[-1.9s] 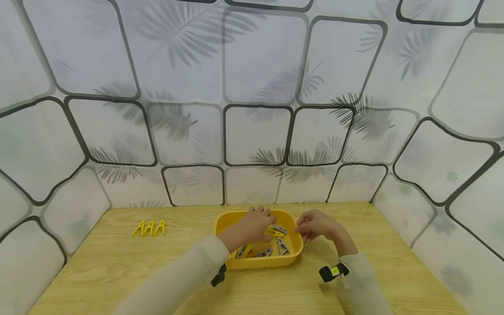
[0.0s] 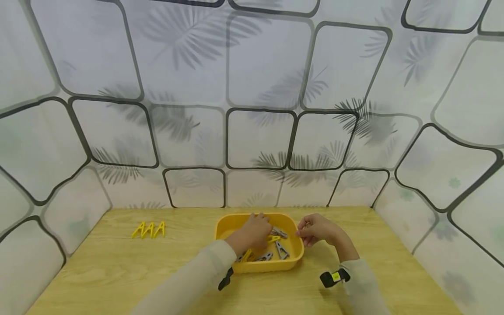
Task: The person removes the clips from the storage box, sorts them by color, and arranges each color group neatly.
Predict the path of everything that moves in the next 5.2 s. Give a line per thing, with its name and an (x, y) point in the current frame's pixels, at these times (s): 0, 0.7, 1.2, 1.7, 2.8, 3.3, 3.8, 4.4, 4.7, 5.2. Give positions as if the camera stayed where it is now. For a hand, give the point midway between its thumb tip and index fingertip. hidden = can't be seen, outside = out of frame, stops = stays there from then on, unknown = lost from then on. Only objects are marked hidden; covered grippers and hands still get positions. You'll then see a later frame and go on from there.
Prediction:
yellow clothespin: (273, 239) (271, 239) (270, 238) (265, 234) (230, 207) (206, 201) (188, 202) (182, 211) (179, 216) (176, 220)
left hand: (268, 242) (261, 242) (263, 238) (260, 235) (226, 209) (202, 206) (185, 207) (179, 216) (176, 221) (174, 225)

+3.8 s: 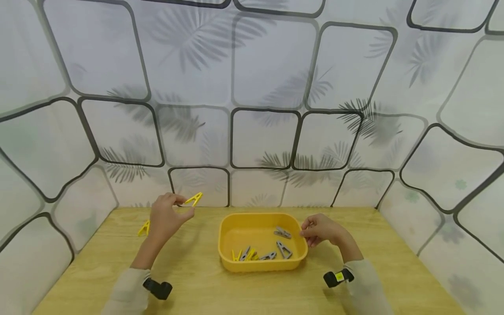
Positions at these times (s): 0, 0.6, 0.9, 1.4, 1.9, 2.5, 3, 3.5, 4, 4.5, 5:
yellow clothespin: (193, 200) (187, 209) (184, 215) (181, 219) (179, 221) (177, 225) stops
left hand: (190, 206) (184, 214) (181, 219) (179, 223) (176, 226) (176, 229) (176, 230) (174, 232) (177, 231) (208, 219) (235, 236)

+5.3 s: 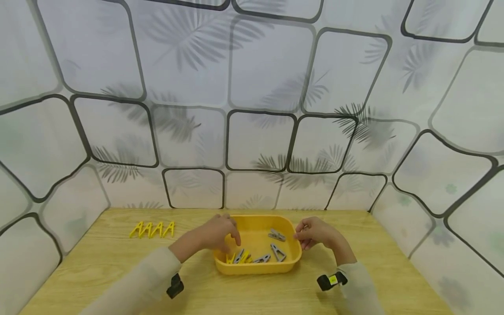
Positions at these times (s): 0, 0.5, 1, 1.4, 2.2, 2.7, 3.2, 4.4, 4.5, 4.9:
yellow clothespin: (230, 259) (230, 259) (230, 258) (231, 256) (232, 251) (229, 233) (222, 215) (185, 207) (185, 210) (183, 217)
left hand: (235, 250) (234, 255) (233, 254) (231, 253) (228, 248) (223, 233) (215, 218) (184, 213) (184, 215) (182, 222)

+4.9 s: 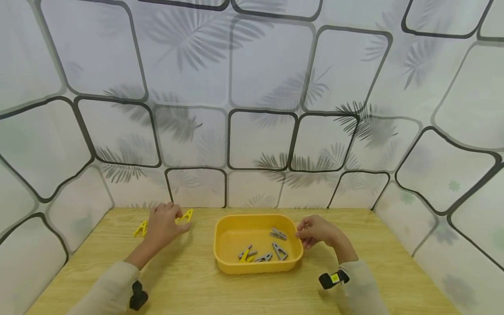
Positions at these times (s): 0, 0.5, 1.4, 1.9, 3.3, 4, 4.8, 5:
yellow clothespin: (186, 216) (185, 223) (184, 226) stops
left hand: (185, 222) (185, 225) (182, 231) (182, 232) (224, 220) (249, 244) (253, 250) (253, 249)

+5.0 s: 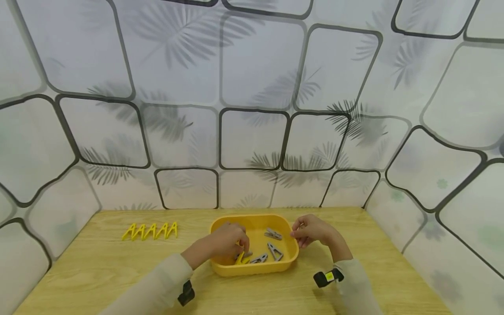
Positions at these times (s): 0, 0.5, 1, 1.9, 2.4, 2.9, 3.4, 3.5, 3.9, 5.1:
yellow clothespin: (241, 258) (241, 258) (243, 256) (234, 222) (200, 206) (185, 218) (184, 225) (184, 226) (186, 226) (189, 227)
left hand: (245, 250) (243, 250) (242, 250) (228, 220) (194, 208) (181, 220) (182, 228) (182, 230) (185, 230) (190, 234)

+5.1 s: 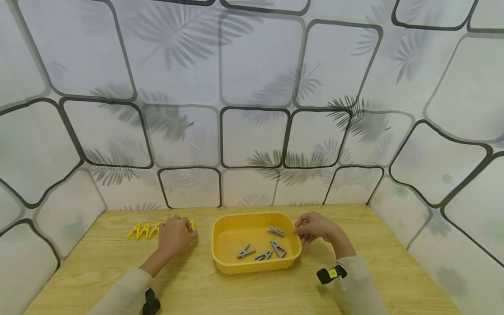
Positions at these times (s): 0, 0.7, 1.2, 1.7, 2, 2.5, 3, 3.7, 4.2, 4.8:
gray clothespin: (246, 252) (246, 252) (246, 252) (246, 252) (246, 252) (249, 248) (249, 246) (245, 236) (230, 223) (176, 209)
left hand: (193, 233) (200, 219) (236, 225) (252, 245) (252, 248) (250, 251) (250, 247) (245, 239) (230, 225) (175, 213)

